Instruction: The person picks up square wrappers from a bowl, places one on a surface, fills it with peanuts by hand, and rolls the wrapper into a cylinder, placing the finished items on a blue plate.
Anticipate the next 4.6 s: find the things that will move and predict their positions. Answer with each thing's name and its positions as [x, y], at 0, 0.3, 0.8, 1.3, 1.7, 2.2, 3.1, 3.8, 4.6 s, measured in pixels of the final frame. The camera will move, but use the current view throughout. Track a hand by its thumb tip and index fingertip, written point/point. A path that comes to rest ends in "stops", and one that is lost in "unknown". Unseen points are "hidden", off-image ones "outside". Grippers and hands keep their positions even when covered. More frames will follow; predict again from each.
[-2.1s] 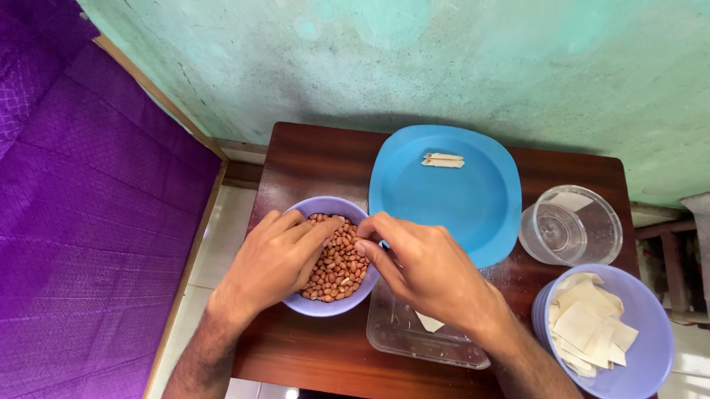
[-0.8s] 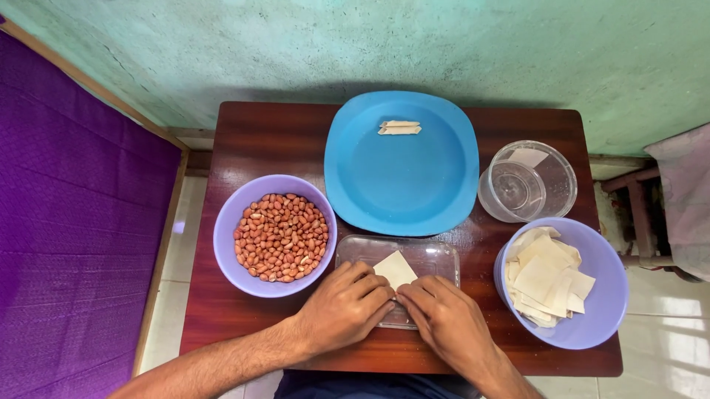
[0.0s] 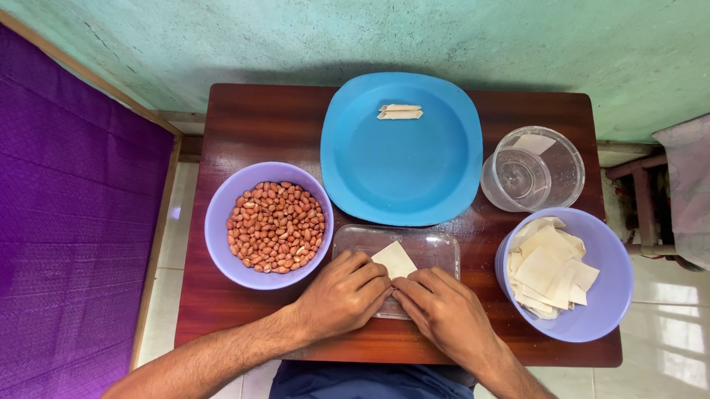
left hand: [393, 286]/[385, 281] [390, 288]/[388, 280] [391, 282]/[385, 279] [391, 283]/[388, 279] [391, 281]/[385, 279] [390, 281]/[385, 280] [390, 282]/[383, 277] [390, 274]/[383, 273] [391, 271]/[380, 273]

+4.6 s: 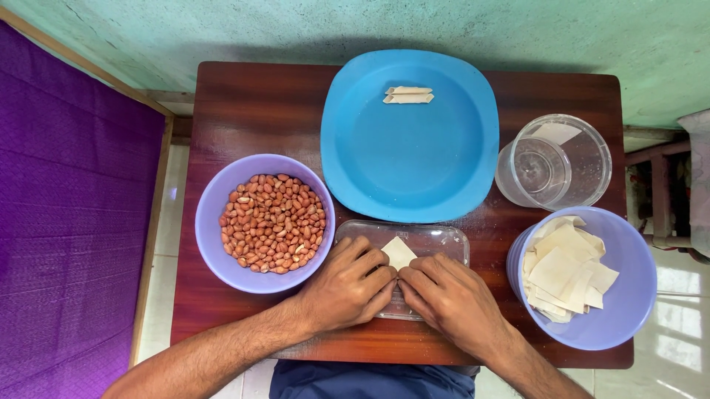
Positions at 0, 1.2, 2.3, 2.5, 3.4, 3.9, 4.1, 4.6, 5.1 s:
left hand: [396, 274]/[384, 276] [394, 274]/[386, 272] [392, 268]/[384, 270] [390, 264]/[381, 271] [387, 261]/[388, 260] [389, 264]/[384, 267] stops
right hand: [401, 281]/[403, 275] [403, 277]/[404, 271] [402, 274]/[404, 270] [402, 275]/[403, 267] [401, 271]/[402, 264] stops

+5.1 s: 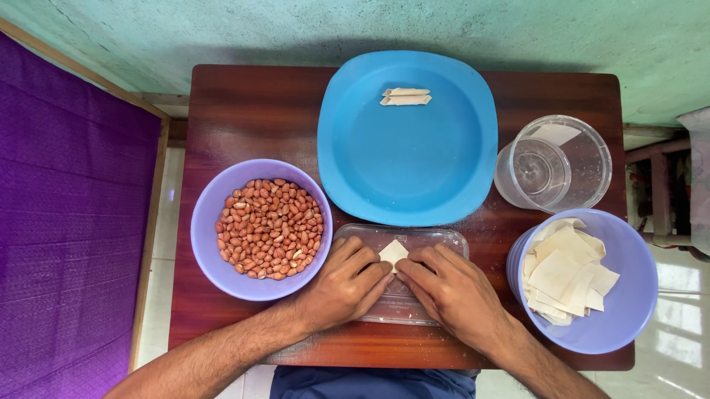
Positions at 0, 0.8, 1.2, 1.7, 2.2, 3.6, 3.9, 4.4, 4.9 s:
left hand: [392, 270]/[384, 268] [393, 269]/[383, 269] [394, 268]/[382, 267] [392, 266]/[388, 259] [391, 263]/[389, 261] [391, 259]/[387, 252] [389, 256]/[387, 254] [390, 256]/[382, 260] [390, 264]/[387, 261]
right hand: [400, 275]/[399, 264] [403, 276]/[398, 263] [406, 273]/[398, 263] [400, 271]/[401, 263] [408, 267]/[403, 262] [409, 264]/[400, 251] [403, 265]/[404, 252] [406, 261]/[402, 251] [399, 273]/[399, 259]

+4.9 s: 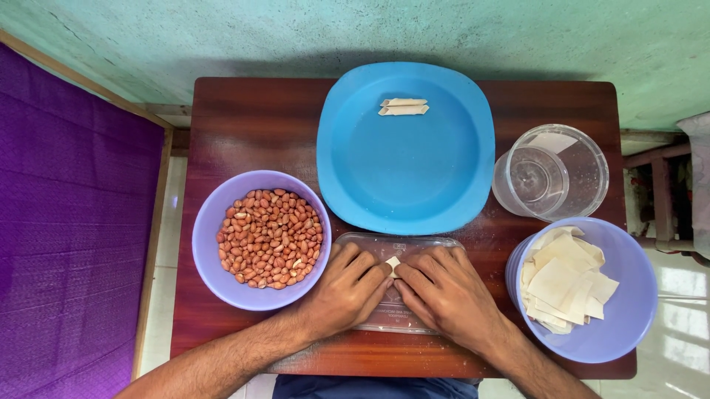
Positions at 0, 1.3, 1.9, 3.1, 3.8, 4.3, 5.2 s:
left hand: [388, 273]/[385, 270] [387, 269]/[384, 266] [387, 269]/[385, 264] [393, 285]/[393, 263] [410, 295]/[413, 265] [404, 274]/[420, 259] [400, 274]/[417, 264]
right hand: [397, 282]/[398, 268] [400, 274]/[400, 263] [399, 274]/[401, 264] [401, 274]/[407, 263] [410, 284]/[422, 274] [415, 284]/[427, 277] [509, 263]/[532, 232]

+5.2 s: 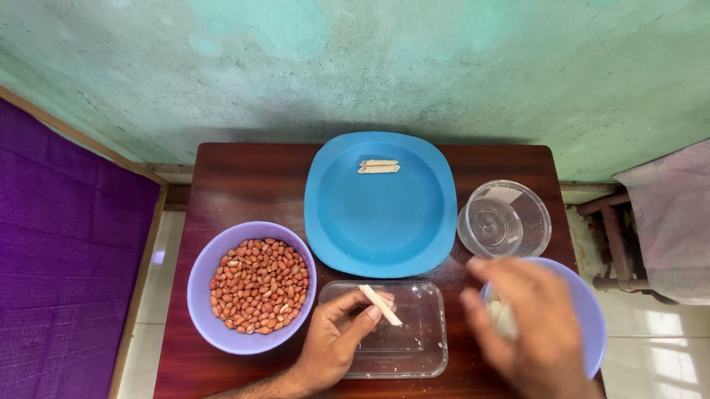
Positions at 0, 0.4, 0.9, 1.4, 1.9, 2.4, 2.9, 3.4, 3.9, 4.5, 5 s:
right hand: [467, 294]/[480, 266] [479, 264]/[505, 232] [491, 272]/[493, 240] [460, 336]/[456, 311] [408, 326]/[397, 319] [409, 331]/[403, 323] [412, 316]/[414, 299] [407, 319]/[409, 293] [405, 318]/[407, 299] [401, 333]/[393, 317] [389, 342]/[383, 332]

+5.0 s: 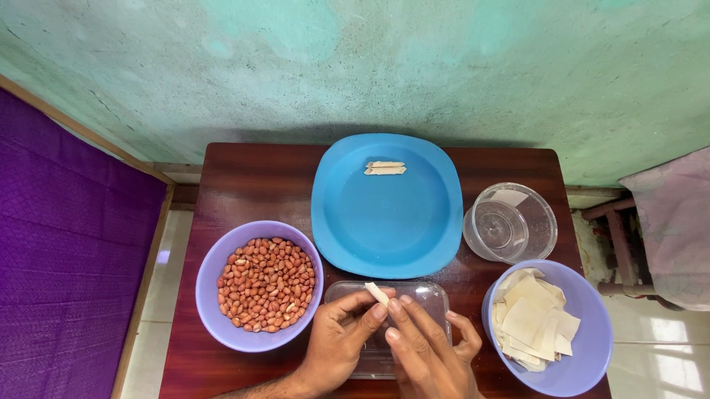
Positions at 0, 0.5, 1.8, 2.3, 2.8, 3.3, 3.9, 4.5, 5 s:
square dough wrapper: [380, 297] [384, 301] [384, 302] [385, 306] [384, 303] [387, 309] [384, 304] [385, 307] [388, 310]
right hand: [395, 343]/[390, 333] [400, 364]/[390, 347] [408, 348]/[407, 339] [412, 344]/[407, 319] [410, 351]/[407, 335] [416, 345]/[419, 323] [416, 339]/[410, 323] [414, 352]/[414, 348] [424, 342]/[429, 329]

